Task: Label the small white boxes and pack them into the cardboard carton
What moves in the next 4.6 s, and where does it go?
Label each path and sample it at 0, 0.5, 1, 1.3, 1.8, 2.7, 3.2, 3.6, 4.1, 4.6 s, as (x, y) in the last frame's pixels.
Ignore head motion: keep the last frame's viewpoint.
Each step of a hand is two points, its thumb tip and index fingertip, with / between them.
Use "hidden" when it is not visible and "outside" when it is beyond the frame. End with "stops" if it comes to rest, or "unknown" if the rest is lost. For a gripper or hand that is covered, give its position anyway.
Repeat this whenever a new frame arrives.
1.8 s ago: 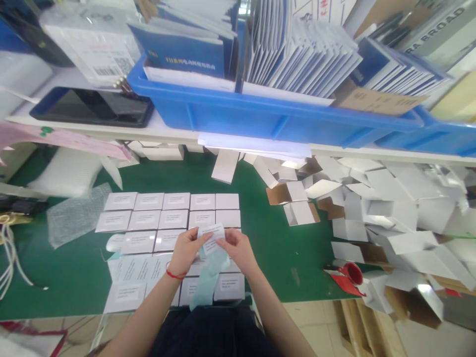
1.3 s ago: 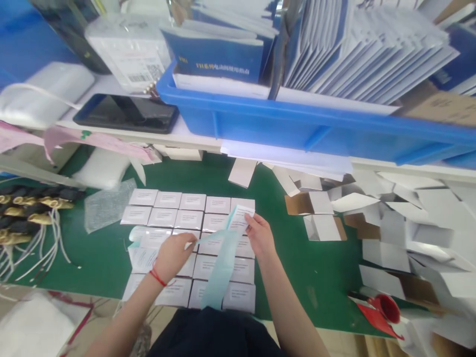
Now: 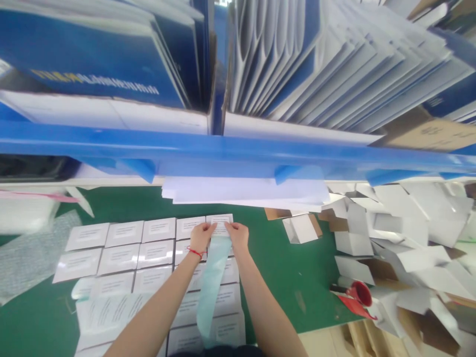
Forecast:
strip of white printed labels: (217, 253) (219, 253) (219, 253) (218, 253) (219, 254) (221, 271) (226, 274) (224, 268) stops
left hand: (217, 224)/(211, 234) (214, 228)/(223, 226) (213, 230)/(224, 226) (212, 232)/(225, 227) (213, 231)/(229, 222) (218, 252)/(215, 255) (221, 257)/(210, 269) (215, 246)/(213, 250) (215, 256)/(229, 249) (217, 255)/(230, 248)
right hand: (225, 223)/(226, 227) (225, 221)/(226, 226) (225, 221)/(226, 226) (226, 222)/(226, 227) (227, 223)/(226, 228) (224, 262)/(223, 260) (228, 256)/(227, 256) (229, 246)/(228, 249) stops

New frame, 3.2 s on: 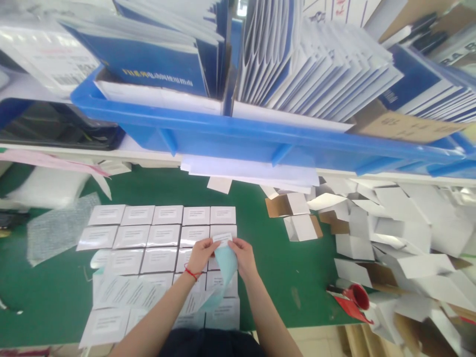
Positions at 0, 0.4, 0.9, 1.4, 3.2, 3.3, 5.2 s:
strip of white printed labels: (225, 258) (224, 254) (222, 255) (224, 256) hidden hidden outside
left hand: (222, 241)/(211, 252) (217, 233)/(215, 236) (217, 241)/(230, 237) (218, 241)/(231, 236) (215, 264)/(220, 254) (210, 261)/(216, 249) outside

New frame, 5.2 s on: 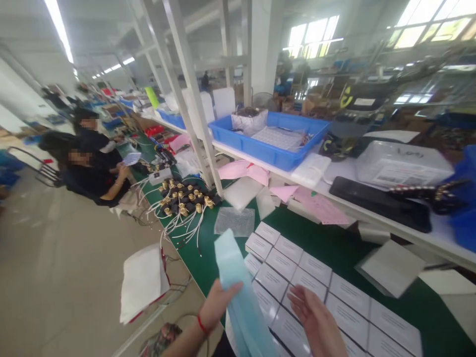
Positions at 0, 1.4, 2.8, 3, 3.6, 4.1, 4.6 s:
strip of white printed labels: (239, 293) (137, 231) outside outside outside outside outside
left hand: (241, 283)/(241, 280) (131, 242)/(133, 251) unknown
right hand: (305, 287)/(297, 287) (190, 252)/(191, 236) outside outside outside outside outside

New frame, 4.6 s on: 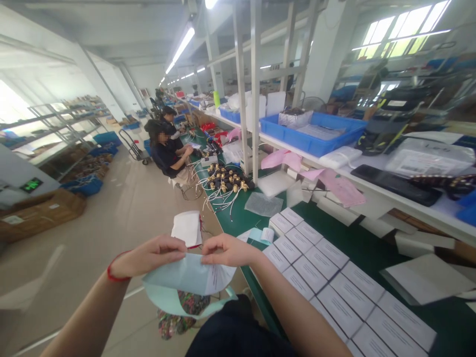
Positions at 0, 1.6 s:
strip of white printed labels: (201, 276) (232, 238)
left hand: (187, 258)/(186, 266) (192, 240)/(180, 256)
right hand: (201, 261)/(205, 263) (226, 232)/(231, 235)

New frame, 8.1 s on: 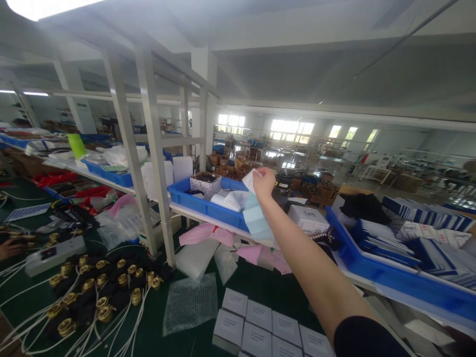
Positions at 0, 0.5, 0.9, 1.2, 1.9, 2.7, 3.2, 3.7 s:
strip of white printed labels: (255, 203) (246, 188) (251, 196) stops
right hand: (256, 172)/(255, 171) (253, 159)/(254, 153) (184, 259)/(183, 232) outside outside unknown

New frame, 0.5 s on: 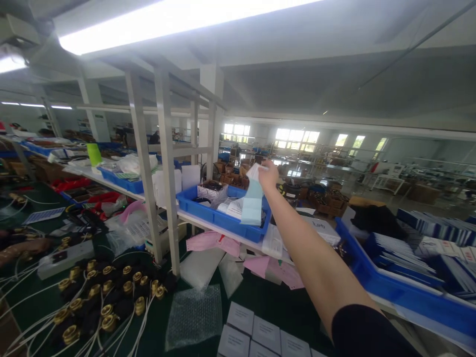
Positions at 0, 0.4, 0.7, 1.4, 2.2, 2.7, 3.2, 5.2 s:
strip of white printed labels: (253, 196) (258, 205) stops
right hand: (260, 169)/(260, 162) (193, 267)/(192, 240) outside outside unknown

